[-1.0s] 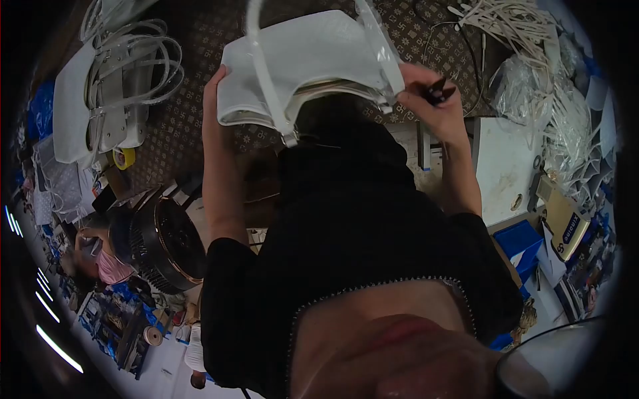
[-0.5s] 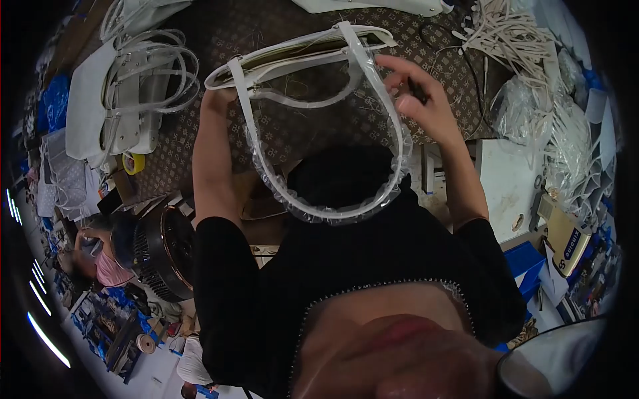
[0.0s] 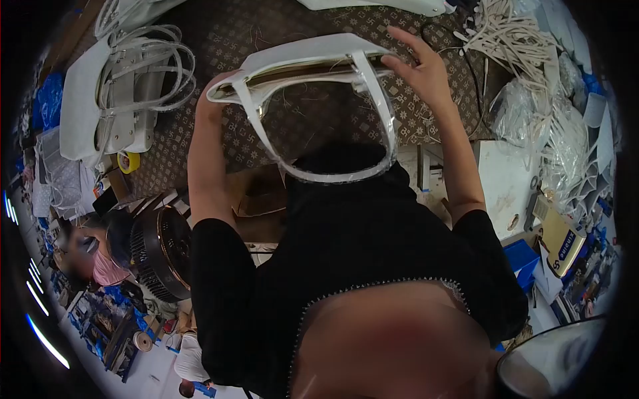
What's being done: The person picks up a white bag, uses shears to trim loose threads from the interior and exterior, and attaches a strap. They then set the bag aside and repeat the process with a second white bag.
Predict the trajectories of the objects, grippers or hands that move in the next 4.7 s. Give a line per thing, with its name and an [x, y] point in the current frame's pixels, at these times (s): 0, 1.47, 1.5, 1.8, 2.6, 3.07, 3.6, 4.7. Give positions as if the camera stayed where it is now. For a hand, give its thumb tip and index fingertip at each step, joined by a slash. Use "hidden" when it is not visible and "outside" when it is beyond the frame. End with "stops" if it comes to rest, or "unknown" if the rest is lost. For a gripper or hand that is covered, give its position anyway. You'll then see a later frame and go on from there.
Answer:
white handbag with plastic-wrapped handles: [302, 58] [306, 109] [307, 109] [305, 110] [297, 117] [297, 119] [302, 116] [306, 112]
small black thread shears: hidden [403, 138] [404, 138] [411, 144] [411, 136] [413, 137] [412, 140] [432, 126]
left hand: [234, 79]/[243, 73] [362, 165]/[353, 163] [362, 165]/[353, 164] [365, 163]/[362, 157] [355, 135]/[358, 149] [358, 149]/[358, 160] [356, 154]/[353, 164] [283, 149]/[280, 159]
right hand: [387, 58]/[392, 34] [388, 145]/[380, 128] [388, 145]/[380, 128] [388, 150]/[382, 135] [391, 146]/[386, 134] [392, 147]/[386, 133] [396, 149]/[386, 132] [414, 130]/[407, 116]

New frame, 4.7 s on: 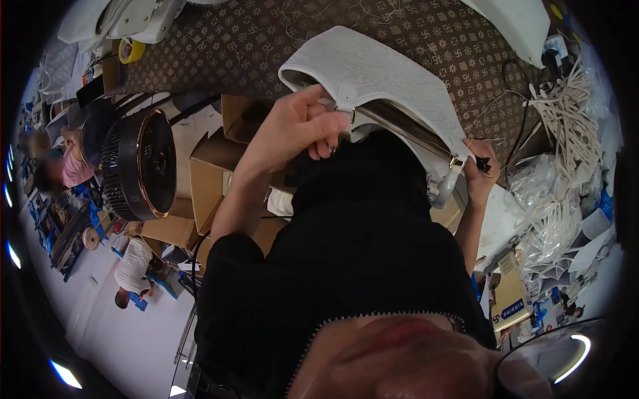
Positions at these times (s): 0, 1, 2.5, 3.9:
white handbag with plastic-wrapped handles: [379, 82] [380, 77] [384, 79] [372, 59]
small black thread shears: [482, 165] [491, 155] [454, 162] [479, 130]
left hand: [348, 118]/[333, 123] [336, 98]/[339, 108] [405, 150]/[428, 141] [435, 138]/[463, 149]
right hand: [463, 156]/[467, 142] [474, 147]/[472, 136] [433, 149]/[438, 137] [464, 118]/[464, 111]

